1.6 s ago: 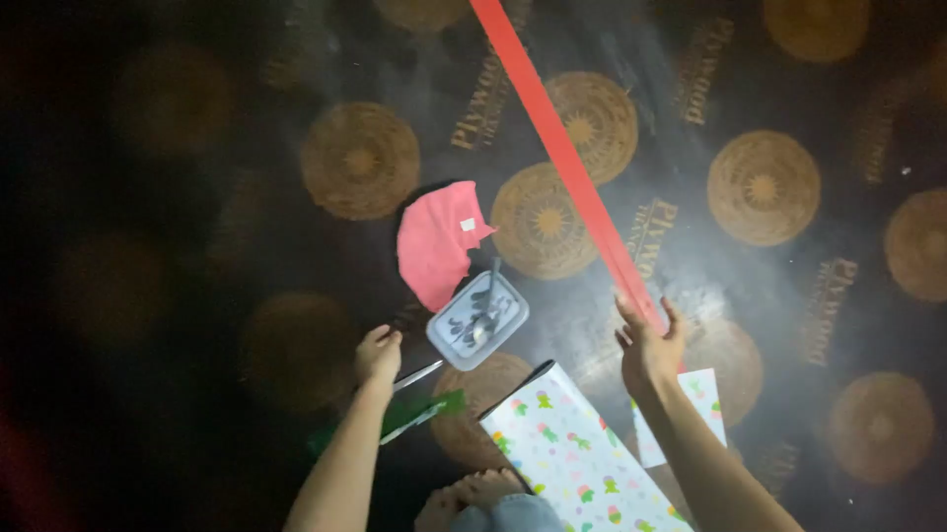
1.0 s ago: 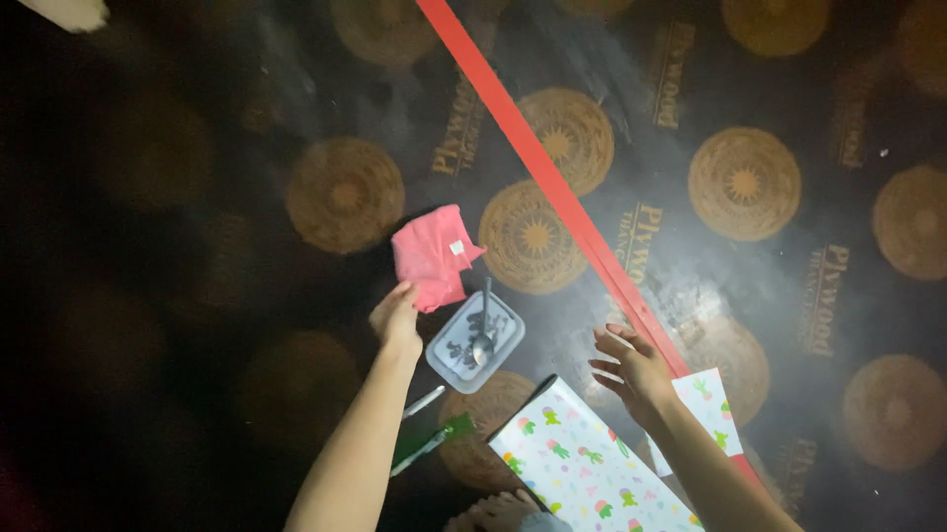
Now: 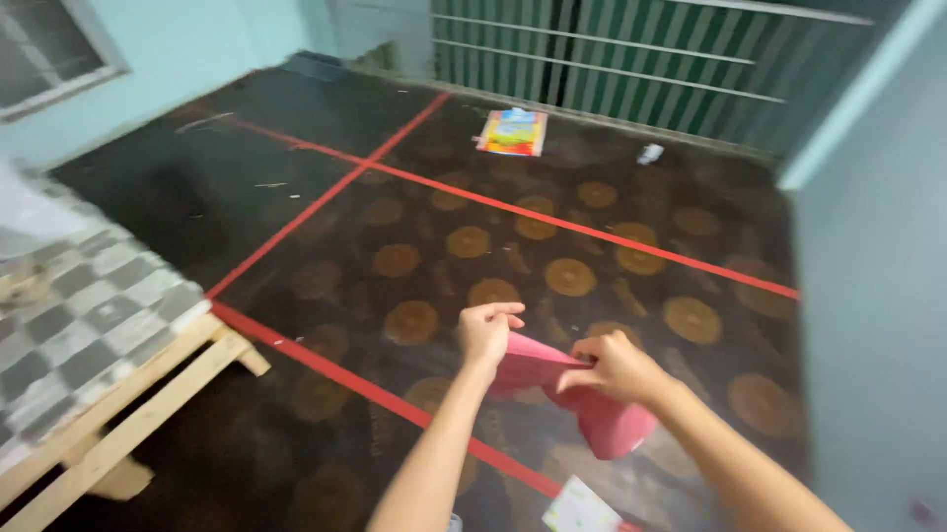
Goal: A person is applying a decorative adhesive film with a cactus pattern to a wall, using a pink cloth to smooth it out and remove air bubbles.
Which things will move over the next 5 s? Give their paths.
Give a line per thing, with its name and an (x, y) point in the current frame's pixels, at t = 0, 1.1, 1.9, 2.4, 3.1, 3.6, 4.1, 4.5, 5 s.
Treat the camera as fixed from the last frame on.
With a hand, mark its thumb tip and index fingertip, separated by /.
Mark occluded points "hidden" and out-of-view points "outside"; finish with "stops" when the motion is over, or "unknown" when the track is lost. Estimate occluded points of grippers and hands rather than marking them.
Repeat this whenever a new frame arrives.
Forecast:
pink cloth: (570, 387) (626, 366) (935, 344) outside outside outside outside hidden outside
left hand: (503, 322)/(523, 309) (615, 310)/(573, 284) (843, 212)/(866, 211) outside outside outside outside outside unknown
right hand: (552, 378)/(578, 367) (706, 421)/(726, 399) outside outside outside outside outside unknown

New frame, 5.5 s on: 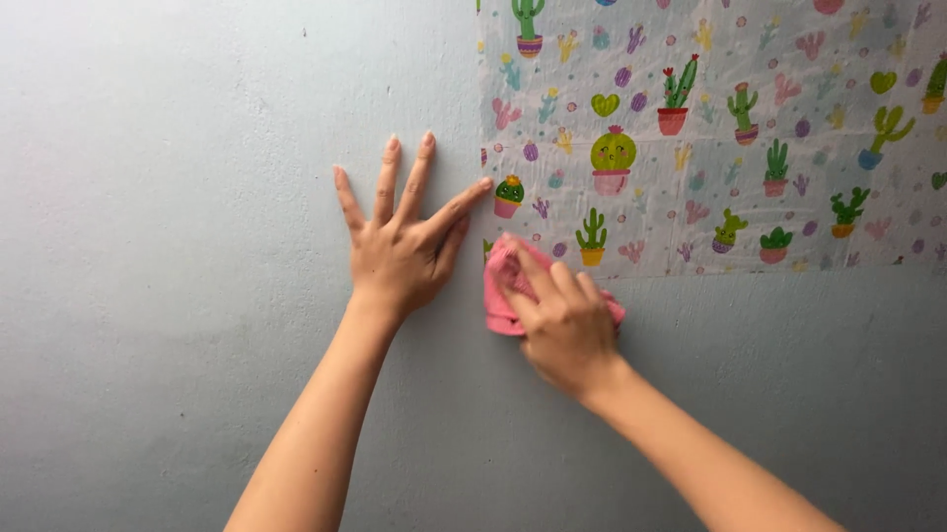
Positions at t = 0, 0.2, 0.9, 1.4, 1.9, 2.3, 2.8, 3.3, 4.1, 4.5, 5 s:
pink cloth: (530, 288) (509, 321) (579, 223) (548, 238) (534, 263) (528, 281) (574, 268) (612, 237) (651, 309) (685, 210) (695, 183)
right hand: (533, 311)/(504, 282) (513, 340)/(485, 321) (589, 248)/(569, 197) (569, 274)/(544, 229) (563, 288)/(532, 264) (539, 311)/(507, 288) (573, 292)/(548, 267) (601, 260)/(587, 224) (641, 326)/(617, 309) (681, 233)/(652, 199) (697, 212)/(662, 175)

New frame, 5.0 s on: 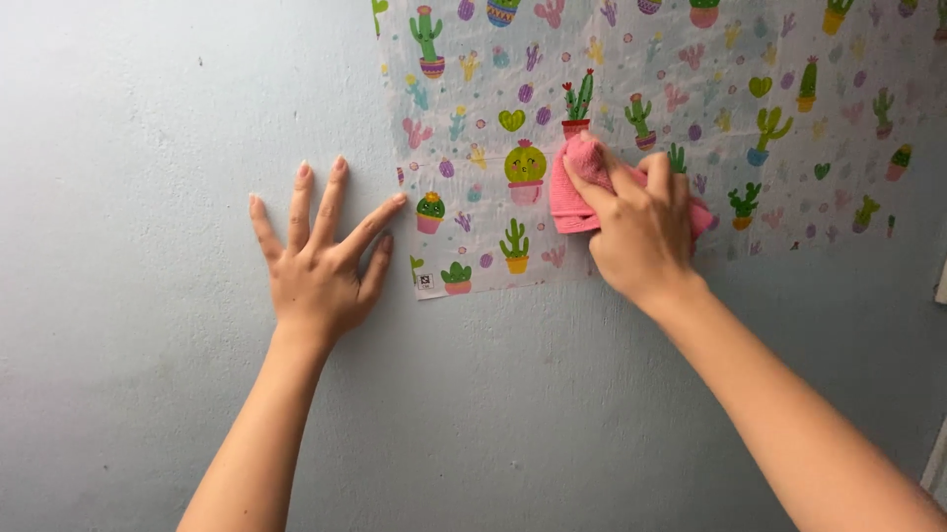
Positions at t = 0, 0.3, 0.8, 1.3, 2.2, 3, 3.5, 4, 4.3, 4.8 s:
pink cloth: (607, 188) (602, 301) (571, 254) (543, 221) (455, 213) (462, 198) (489, 192) (465, 203) (438, 236) (463, 325)
left hand: (386, 239)/(403, 198) (386, 237)/(403, 196) (386, 238)/(402, 197) (386, 238)/(402, 197) (383, 239)/(393, 193) (358, 233)/(339, 176) (357, 236)/(337, 178) (352, 232)/(335, 175) (344, 233)/(335, 177) (400, 266)/(423, 230)
right hand: (611, 215)/(577, 181) (604, 330)/(580, 317) (571, 286)/(539, 255) (540, 257)/(513, 212) (459, 241)/(435, 174) (450, 218)/(443, 155) (489, 241)/(476, 163) (460, 222)/(432, 163) (438, 268)/(393, 226) (471, 363)/(443, 343)

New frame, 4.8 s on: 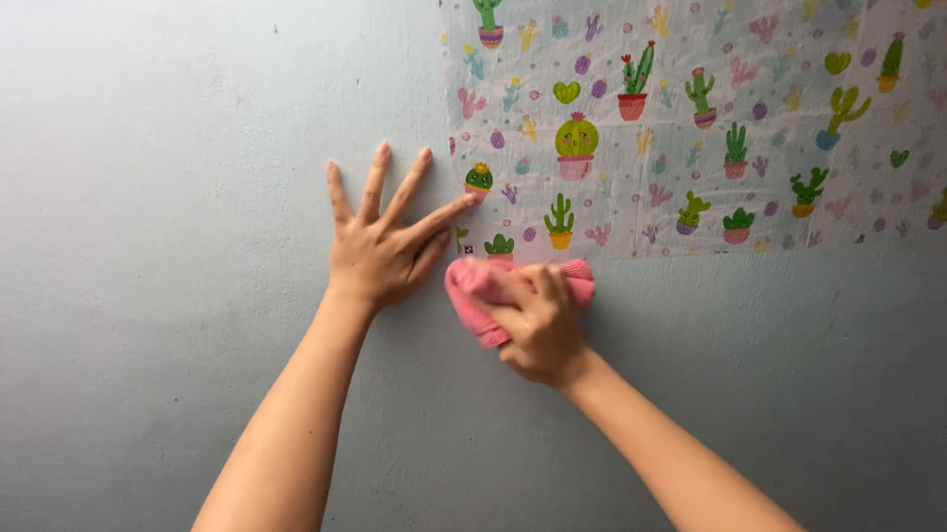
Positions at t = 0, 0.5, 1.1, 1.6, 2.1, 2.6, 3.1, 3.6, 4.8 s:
pink cloth: (506, 296) (572, 169) (738, 113) (655, 209) (682, 233) (613, 288) (646, 142) (583, 152) (628, 188)
right hand: (512, 332)/(486, 312) (565, 184)/(535, 151) (747, 129)/(738, 61) (658, 239)/(625, 195) (693, 271)/(674, 213) (623, 321)/(581, 290) (621, 175)/(642, 107) (570, 180)/(562, 121) (619, 227)/(626, 152)

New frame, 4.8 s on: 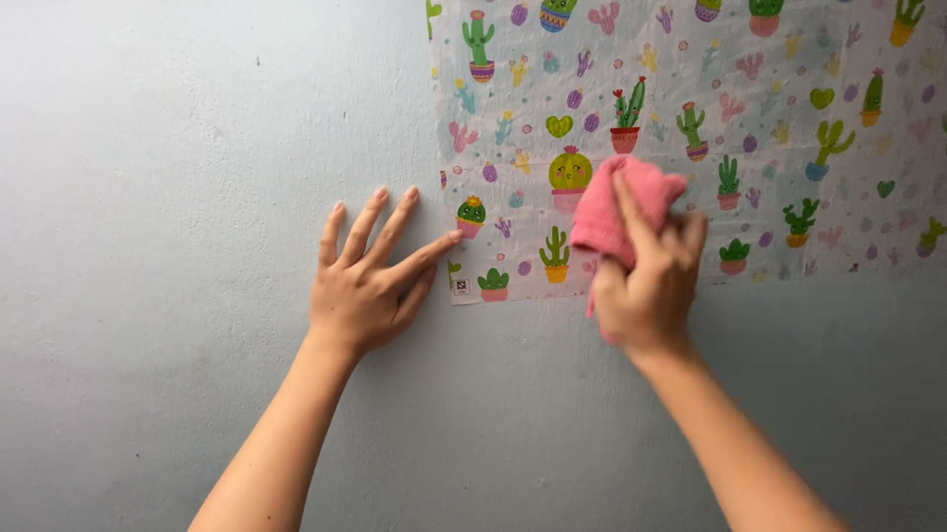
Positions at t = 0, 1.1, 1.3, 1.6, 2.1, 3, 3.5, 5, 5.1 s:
pink cloth: (621, 219) (582, 218) (544, 286) (552, 295) (505, 221) (478, 219) (498, 206) (610, 372) (619, 369)
left hand: (430, 266)/(456, 236) (383, 240)/(387, 184) (383, 241)/(387, 185) (383, 238)/(390, 182) (383, 240)/(388, 183) (386, 240)/(388, 183) (386, 241)/(389, 183) (630, 368)/(550, 258) (675, 397)/(566, 261)
right hand: (614, 259)/(618, 183) (576, 241)/(558, 196) (527, 306)/(506, 285) (557, 321)/(532, 277) (504, 233)/(484, 169) (493, 228)/(466, 175) (508, 223)/(485, 173) (617, 351)/(584, 319) (690, 327)/(619, 275)

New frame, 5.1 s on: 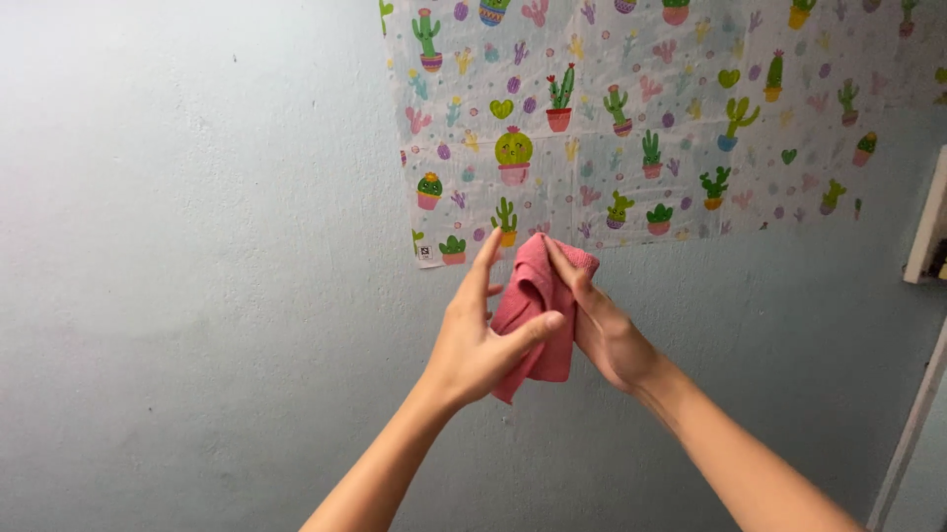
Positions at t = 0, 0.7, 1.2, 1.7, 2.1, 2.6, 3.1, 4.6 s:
pink cloth: (537, 310) (541, 348) (509, 308) (524, 196) (504, 251) (486, 68) (471, 171) (415, 217)
left hand: (561, 322)/(493, 227) (551, 298)/(535, 326) (522, 334)/(494, 319) (493, 197)/(524, 174) (492, 254)/(509, 241) (445, 74)/(478, 24) (443, 188)/(463, 152) (397, 225)/(409, 196)
right hand: (579, 273)/(544, 238) (576, 291)/(525, 292) (532, 334)/(602, 221) (542, 192)/(522, 162) (540, 260)/(506, 222) (541, 78)/(490, 16) (496, 189)/(469, 148) (434, 228)/(416, 197)

